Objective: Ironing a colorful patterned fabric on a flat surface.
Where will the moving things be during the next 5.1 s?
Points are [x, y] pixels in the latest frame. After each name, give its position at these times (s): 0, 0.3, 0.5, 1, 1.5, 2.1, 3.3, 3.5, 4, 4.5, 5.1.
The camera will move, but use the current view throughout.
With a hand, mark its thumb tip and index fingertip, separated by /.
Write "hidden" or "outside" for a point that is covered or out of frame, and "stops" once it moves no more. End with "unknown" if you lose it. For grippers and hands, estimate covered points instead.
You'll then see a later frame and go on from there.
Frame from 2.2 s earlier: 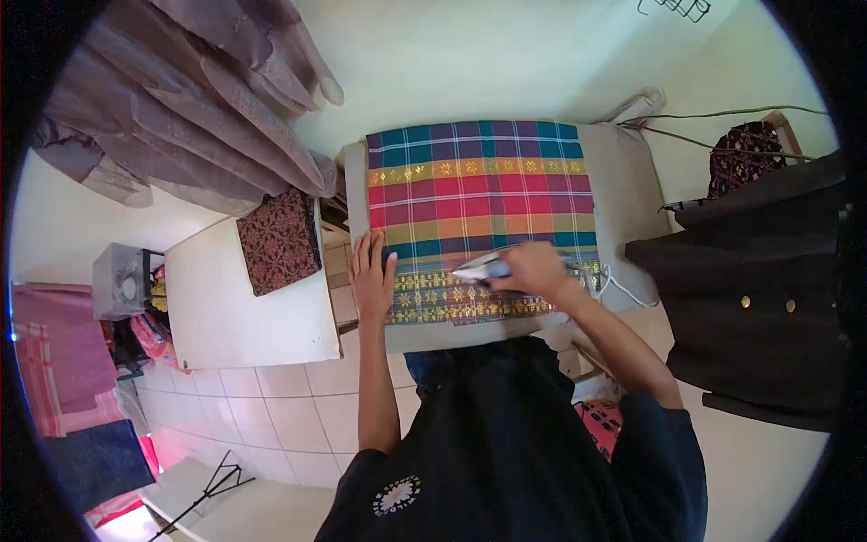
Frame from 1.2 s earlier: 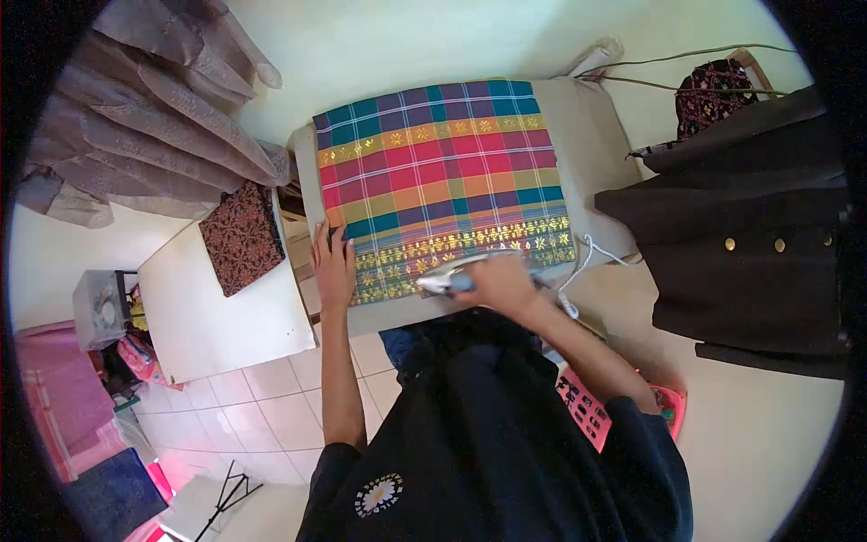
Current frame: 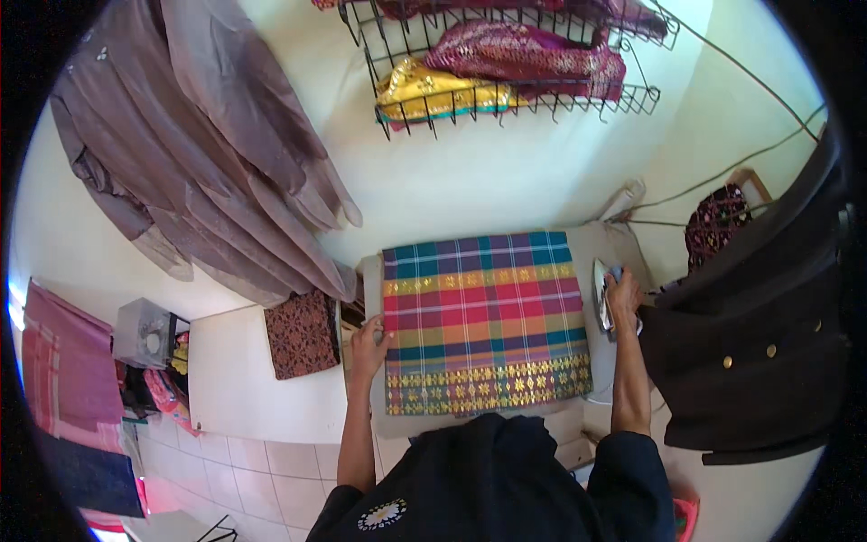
colorful plaid fabric with gold trim: [484, 322] [480, 323] [482, 325] [484, 321] [483, 328] [484, 330] [479, 336] [480, 330] [484, 341] stops
left hand: [391, 335]/[381, 313] [393, 315]/[379, 294] [395, 306]/[382, 292] [377, 344]/[382, 337] [405, 338]/[390, 317] [391, 377]/[383, 340] [410, 302]/[400, 290] [393, 262]/[393, 255] [385, 318]/[389, 315] [444, 299]/[448, 288] [485, 360]/[477, 331]
right hand: [609, 274]/[625, 266] [585, 269]/[591, 252] [567, 290]/[581, 270] [590, 326]/[582, 322] [560, 336]/[576, 305] [587, 366]/[594, 333] [549, 297]/[565, 280] [559, 272]/[561, 258] [577, 304]/[569, 298] [514, 333]/[506, 321] [547, 341]/[551, 319]

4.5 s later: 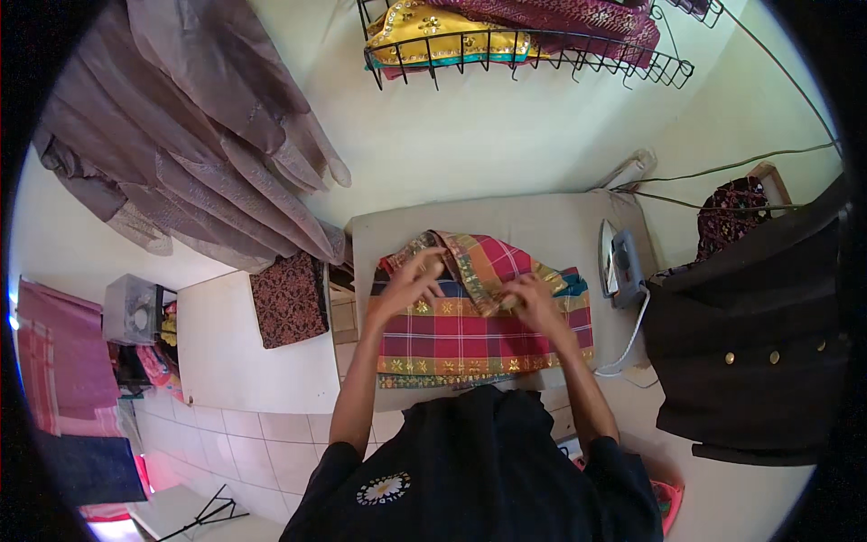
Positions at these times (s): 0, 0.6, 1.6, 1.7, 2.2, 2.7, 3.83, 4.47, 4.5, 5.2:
colorful plaid fabric with gold trim: [480, 312] [476, 310] [478, 314] [479, 313] [476, 317] [475, 317] [476, 282] [476, 297] [475, 297] [473, 272]
left hand: [439, 265]/[444, 253] [481, 330]/[474, 298] [398, 280]/[372, 251] [409, 292]/[408, 273] [406, 291]/[404, 286] [390, 304]/[385, 280] [438, 255]/[425, 227] [363, 267]/[358, 265] [364, 261]/[359, 260] [381, 245]/[355, 233]
right hand: [512, 302]/[504, 290] [546, 313]/[551, 289] [580, 264]/[572, 260] [580, 267]/[570, 264] [570, 314]/[565, 277] [564, 300]/[564, 281] [549, 232]/[550, 218] [575, 267]/[593, 259] [572, 261]/[593, 256] [559, 237]/[588, 225]

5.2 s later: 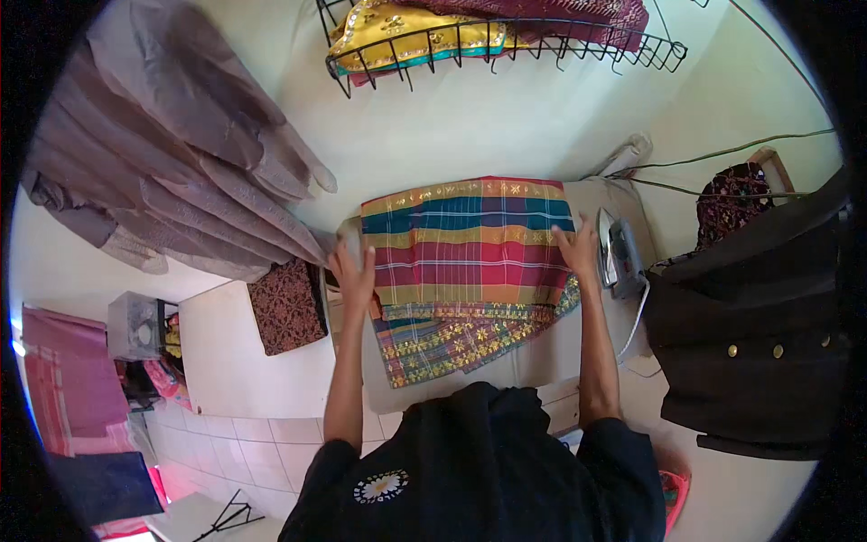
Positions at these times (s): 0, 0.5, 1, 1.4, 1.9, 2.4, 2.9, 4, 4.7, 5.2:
colorful plaid fabric with gold trim: [467, 268] [468, 267] [470, 278] [467, 277] [470, 277] [473, 276] [470, 287] [470, 291] [465, 294] [465, 302]
left hand: [372, 247]/[345, 237] [406, 342]/[375, 322] [390, 357]/[368, 334] [419, 365]/[420, 348] [460, 364]/[455, 357] [465, 345]/[456, 339] [409, 381]/[413, 375] [391, 338]/[368, 322] [381, 324]/[367, 309] [392, 375]/[370, 349]
right hand: [554, 227]/[584, 213] [572, 289]/[579, 288] [584, 323]/[593, 324] [585, 312]/[587, 310] [585, 318]/[584, 309] [563, 335]/[570, 331] [566, 366]/[577, 363] [563, 291]/[570, 287] [553, 312]/[560, 313] [553, 364]/[561, 361]

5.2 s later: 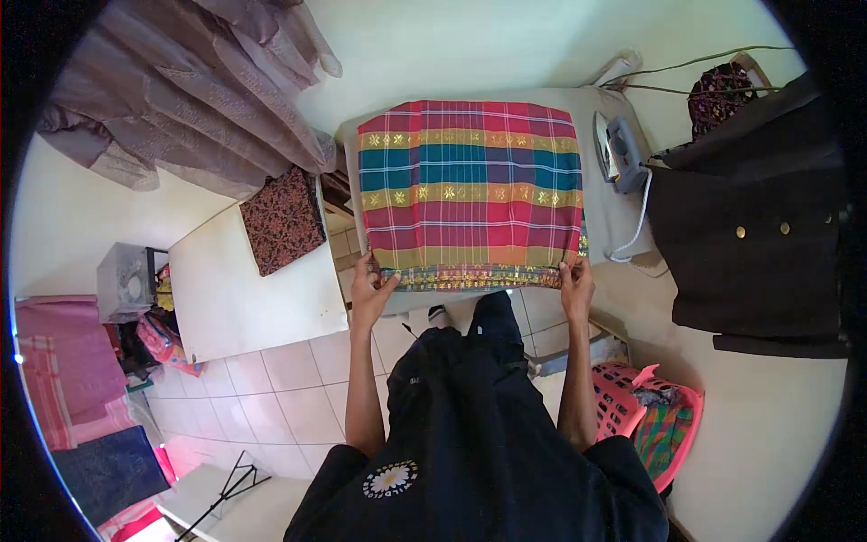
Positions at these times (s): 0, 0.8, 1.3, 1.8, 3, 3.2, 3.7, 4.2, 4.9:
colorful plaid fabric with gold trim: [471, 195] [472, 199] [467, 210] [468, 215] [469, 204] [471, 204] [478, 204] [474, 211] [470, 194]
left hand: [397, 277]/[374, 251] [354, 204]/[348, 199] [349, 141]/[349, 146] [367, 137]/[362, 144] [374, 220]/[357, 215] [391, 251]/[377, 244] [405, 266]/[383, 253] [375, 154]/[362, 159] [425, 149]/[410, 133]
right hand: [563, 262]/[571, 260] [571, 237]/[590, 227] [561, 158]/[573, 159] [561, 131]/[567, 140] [567, 210]/[582, 215] [560, 237]/[574, 232] [582, 219]/[595, 210] [558, 130]/[567, 138] [494, 139]/[503, 117]

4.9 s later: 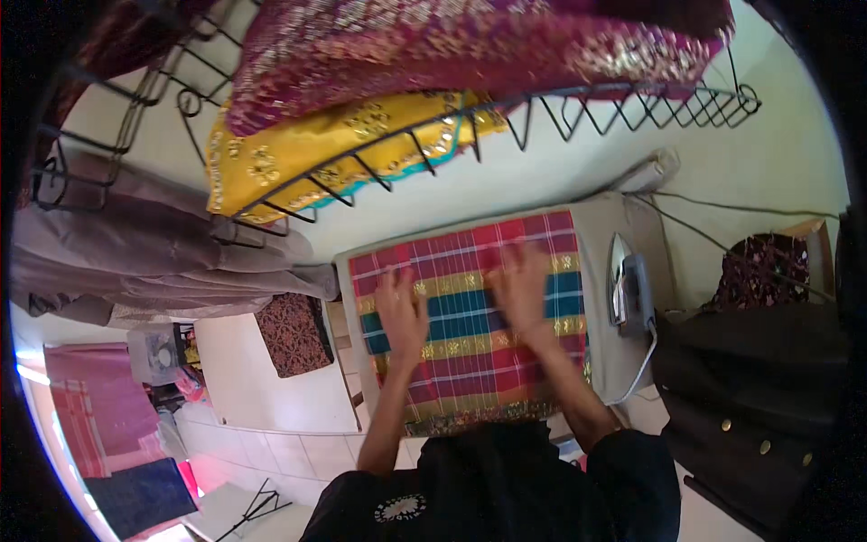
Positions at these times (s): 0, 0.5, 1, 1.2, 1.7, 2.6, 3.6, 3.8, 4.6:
blue and white clothes iron: [630, 287] [630, 287] [630, 287] [630, 287] [630, 287] [597, 292] [508, 269] [508, 266] [550, 258]
left hand: [420, 289]/[405, 270] [451, 323]/[444, 300] [439, 392]/[434, 368] [437, 386]/[432, 368] [461, 357]/[463, 335] [478, 317]/[474, 288] [498, 276]/[486, 246] [490, 263]/[476, 236] [516, 256]/[509, 228]
right hand: [495, 272]/[507, 246] [577, 309]/[582, 284] [578, 365]/[591, 350] [577, 361]/[590, 345] [553, 334]/[567, 311] [589, 273]/[609, 262] [504, 249]/[520, 242] [504, 243]/[520, 236] [551, 241]/[566, 239]

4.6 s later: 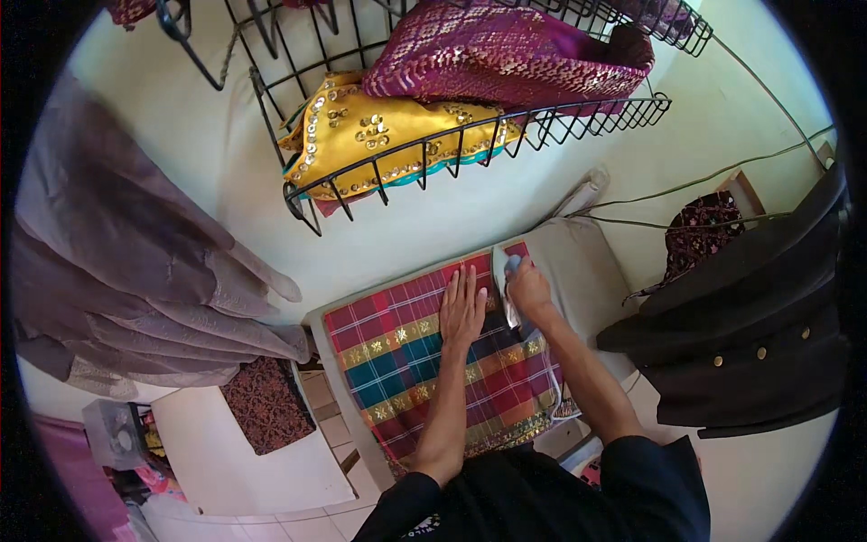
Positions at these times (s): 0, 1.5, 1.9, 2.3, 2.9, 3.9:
blue and white clothes iron: [512, 287] [521, 372] [509, 370] [502, 370] [510, 382] [543, 311]
left hand: [482, 290]/[470, 266] [466, 389]/[453, 373] [479, 387]/[470, 362] [480, 384]/[470, 360] [494, 379]/[480, 360] [500, 379]/[482, 358]
right hand: [510, 272]/[523, 267] [511, 365]/[524, 348] [498, 357]/[515, 345] [490, 349]/[508, 343] [502, 367]/[517, 355] [535, 287]/[549, 284]

